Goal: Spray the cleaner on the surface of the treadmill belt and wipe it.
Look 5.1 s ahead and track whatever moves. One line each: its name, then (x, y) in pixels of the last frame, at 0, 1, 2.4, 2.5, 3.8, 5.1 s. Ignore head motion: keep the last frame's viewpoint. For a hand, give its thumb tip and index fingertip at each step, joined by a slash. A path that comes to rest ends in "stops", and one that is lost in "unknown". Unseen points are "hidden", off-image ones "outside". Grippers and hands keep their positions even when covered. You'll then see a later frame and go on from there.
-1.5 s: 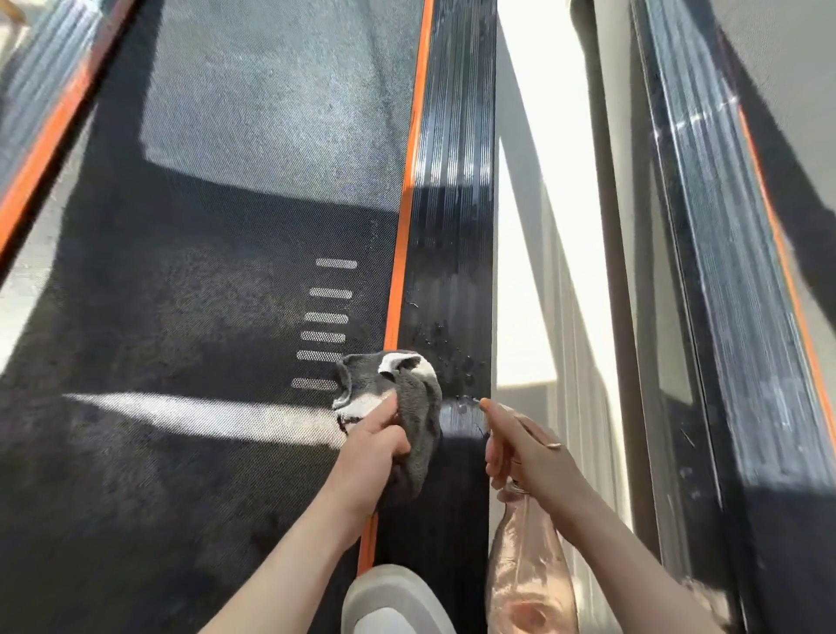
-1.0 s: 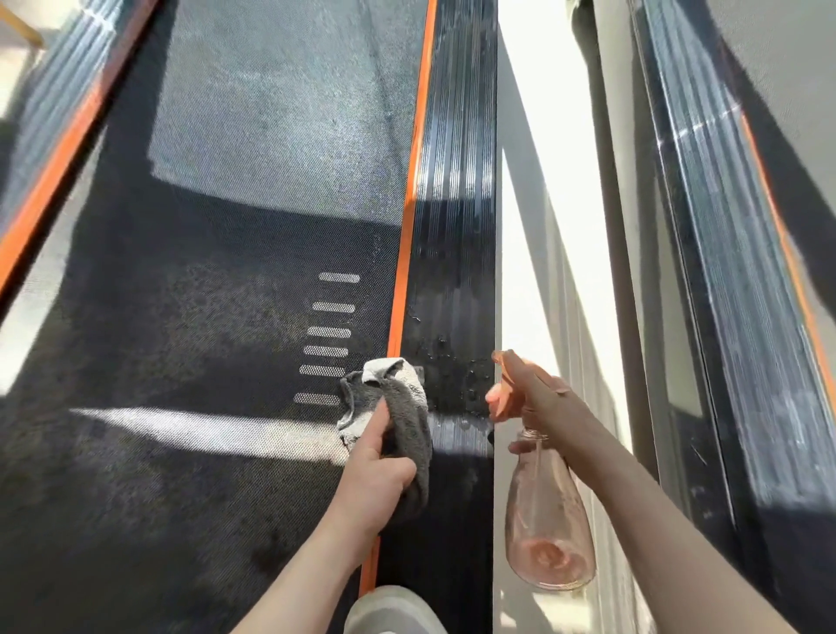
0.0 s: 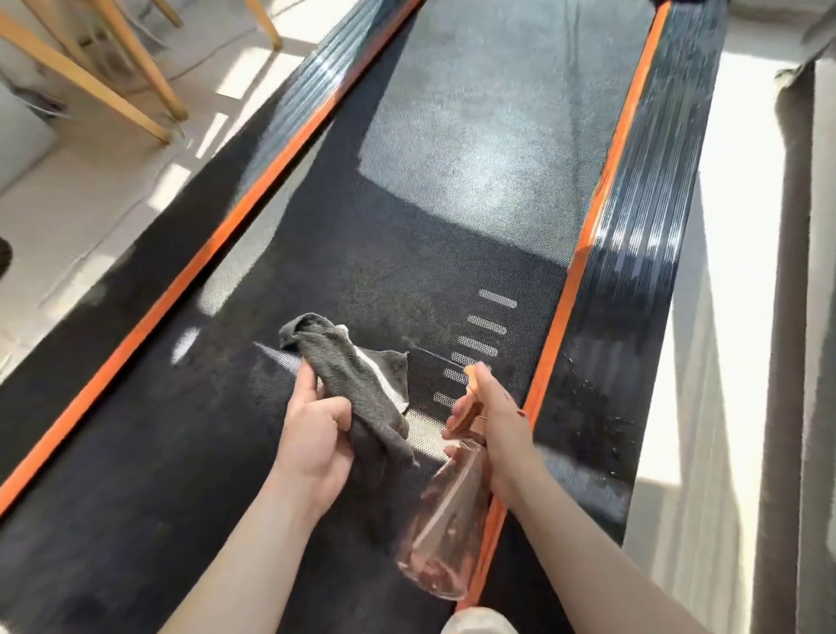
pink translucent spray bottle: (453, 497) (295, 296) (325, 373) (325, 373) (316, 288) (333, 288)
dark grey cleaning cloth: (355, 375) (351, 394) (226, 406) (220, 402) (408, 409) (591, 304)
left hand: (353, 428)/(352, 332) (347, 385)/(363, 376) (252, 406)/(217, 372) (246, 396)/(204, 364) (444, 504)/(442, 467) (568, 350)/(596, 323)
right hand: (470, 363)/(456, 399) (247, 259)/(253, 246) (222, 384)/(269, 370) (227, 376)/(275, 368) (275, 267)/(301, 240) (658, 303)/(656, 264)

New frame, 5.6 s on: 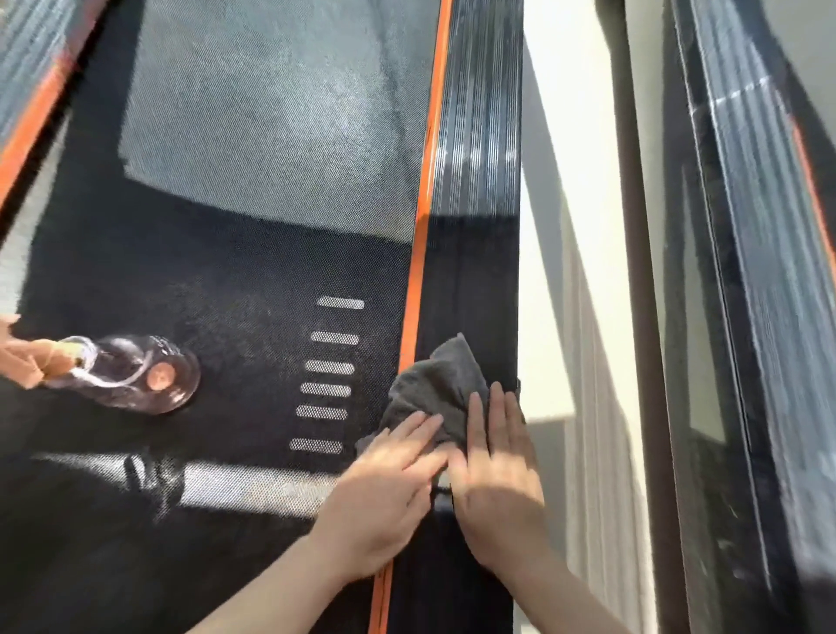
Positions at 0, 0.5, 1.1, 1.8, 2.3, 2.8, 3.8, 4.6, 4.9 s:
pink translucent spray bottle: (102, 367) (102, 367) (102, 367) (102, 367) (102, 367) (102, 367) (102, 367) (4, 370) outside
dark grey cleaning cloth: (438, 399) (448, 298) (378, 385) (335, 432) (335, 336) (385, 386) (289, 336) (229, 322) (286, 278)
left hand: (429, 482)/(454, 443) (440, 347)/(442, 305) (306, 435)/(320, 391) (292, 411)/(303, 405) (267, 336)/(275, 329) (402, 449)/(393, 397) (284, 386)/(262, 331) (99, 372)/(53, 374) (92, 366)/(27, 350)
right hand: (456, 450)/(468, 415) (447, 327)/(469, 279) (338, 410)/(352, 353) (355, 429)/(341, 402) (384, 283)/(383, 284) (401, 422)/(424, 361) (282, 355)/(283, 301) (170, 351)/(150, 307) (231, 280)/(249, 237)

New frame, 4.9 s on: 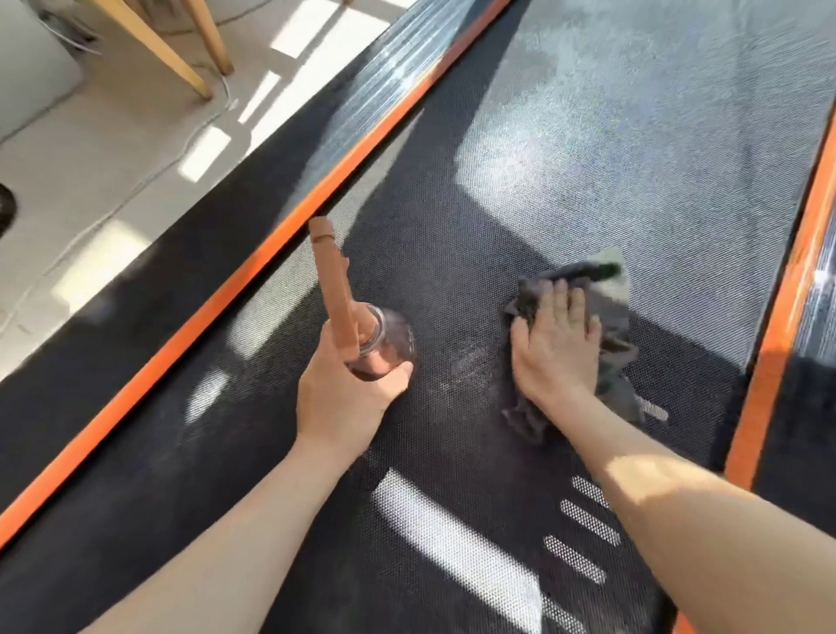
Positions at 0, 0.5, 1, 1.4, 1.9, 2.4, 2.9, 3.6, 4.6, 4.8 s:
pink translucent spray bottle: (366, 327) (299, 307) (426, 247) (422, 259) stops
dark grey cleaning cloth: (575, 340) (435, 369) (434, 445) (353, 354) (285, 364) (436, 406) (388, 472) (532, 469) outside (810, 519)
left hand: (414, 365)/(373, 326) (357, 348)/(334, 315) (449, 299)/(414, 253) (332, 348)/(347, 310) (229, 378)/(224, 337) (425, 454)/(418, 388) (353, 586)/(348, 501) (477, 553)/(457, 501) (804, 528)/(817, 510) (765, 466)/(792, 426)
right hand: (518, 318)/(548, 282) (390, 375)/(392, 327) (341, 463)/(356, 412) (316, 361)/(326, 299) (225, 393)/(221, 330) (409, 438)/(424, 370) (356, 533)/(358, 457) (479, 555)/(489, 502) outside/(831, 484) outside

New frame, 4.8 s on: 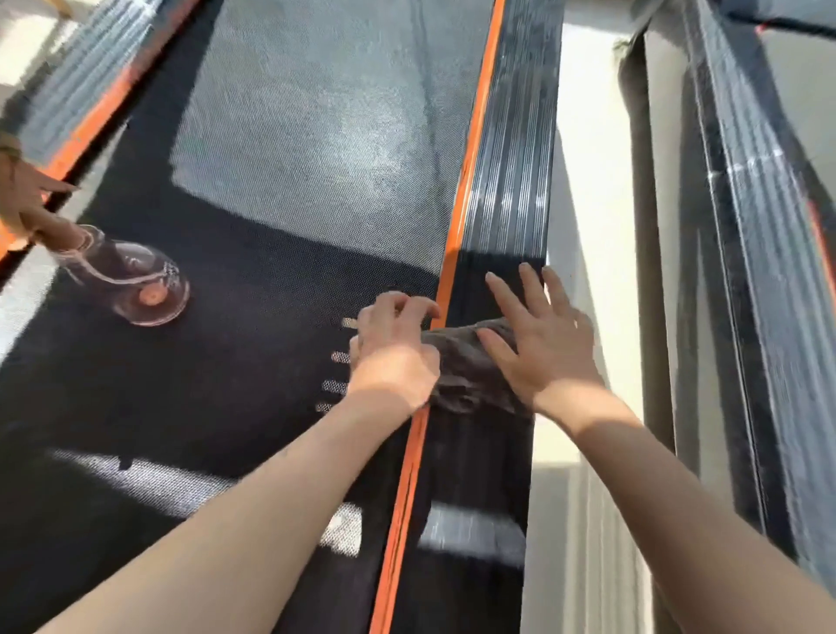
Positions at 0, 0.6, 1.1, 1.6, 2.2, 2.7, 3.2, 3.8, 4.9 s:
dark grey cleaning cloth: (464, 366) (461, 450) (455, 452) (337, 475) (328, 490) (465, 461) (454, 480) (489, 409) (375, 496)
left hand: (420, 340)/(437, 305) (442, 472)/(453, 458) (421, 468)/(437, 458) (286, 504)/(309, 478) (277, 505)/(281, 472) (446, 458)/(451, 440) (408, 449)/(427, 423) (460, 408)/(488, 354) (341, 563)/(365, 528)
right hand: (483, 326)/(489, 277) (480, 459)/(487, 412) (464, 459)/(476, 413) (359, 463)/(363, 447) (371, 491)/(366, 446) (504, 440)/(486, 413) (508, 466)/(494, 440) (499, 372)/(494, 339) (361, 545)/(372, 481)

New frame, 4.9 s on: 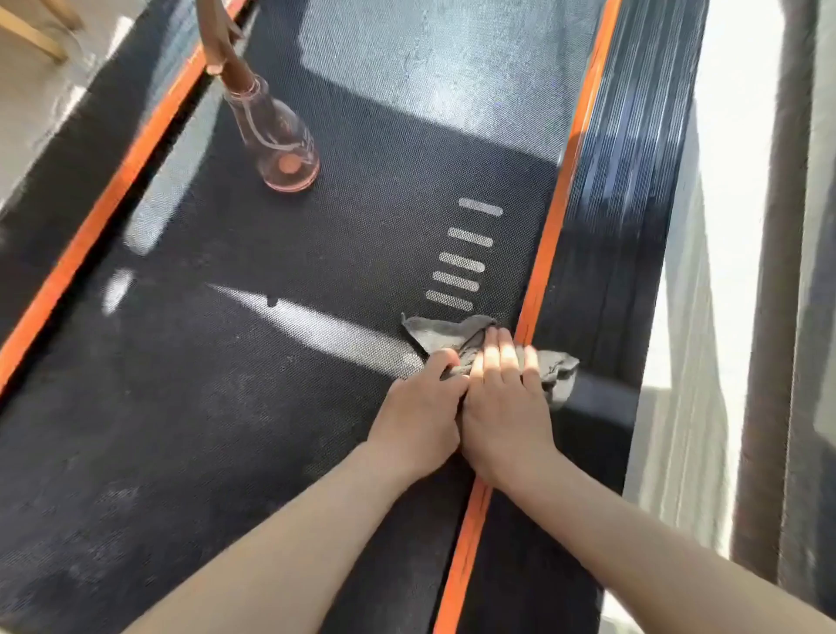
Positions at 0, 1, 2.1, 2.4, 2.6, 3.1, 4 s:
dark grey cleaning cloth: (481, 356) (387, 349) (444, 375) (385, 377) (296, 376) (386, 316) (267, 298)
left hand: (448, 405)/(468, 384) (380, 363)/(376, 352) (416, 354)/(436, 341) (341, 394)/(361, 379) (252, 414)/(268, 381) (358, 352)/(361, 333) (305, 333)/(297, 295)
right hand: (466, 394)/(476, 345) (431, 397)/(420, 356) (495, 370)/(485, 356) (394, 424)/(398, 380) (298, 435)/(298, 375) (371, 376)/(385, 329) (201, 94)/(235, 69)

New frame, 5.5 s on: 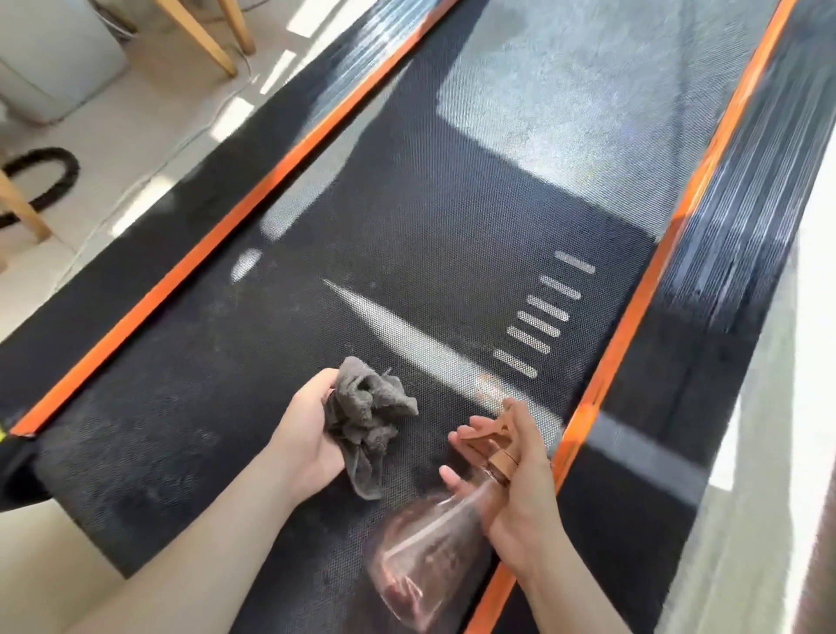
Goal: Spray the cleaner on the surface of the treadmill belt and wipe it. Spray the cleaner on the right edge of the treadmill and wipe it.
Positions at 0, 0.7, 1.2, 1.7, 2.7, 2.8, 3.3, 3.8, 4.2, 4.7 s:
pink translucent spray bottle: (444, 529) (397, 549) outside outside (249, 316) (247, 323) (332, 195) (333, 200) (333, 200) (327, 152)
dark grey cleaning cloth: (366, 416) (292, 413) (179, 465) (204, 482) (239, 315) (260, 302) (261, 292) (256, 316) (274, 279) (300, 246)
left hand: (350, 373)/(387, 382) (274, 401)/(299, 377) (153, 475)/(176, 430) (198, 495)/(211, 452) (247, 328)/(270, 297) (268, 310)/(290, 278) (254, 320)/(294, 287) (257, 330)/(274, 295) (261, 268)/(272, 248) (305, 250)/(304, 218)
right hand: (506, 399)/(465, 421) (371, 421)/(394, 459) (307, 468)/(319, 513) (302, 564)/(311, 610) (197, 258)/(241, 232) (214, 304)/(213, 271) (304, 222)/(347, 197) (263, 339)/(271, 294) (283, 263)/(336, 249) (321, 201)/(358, 181)

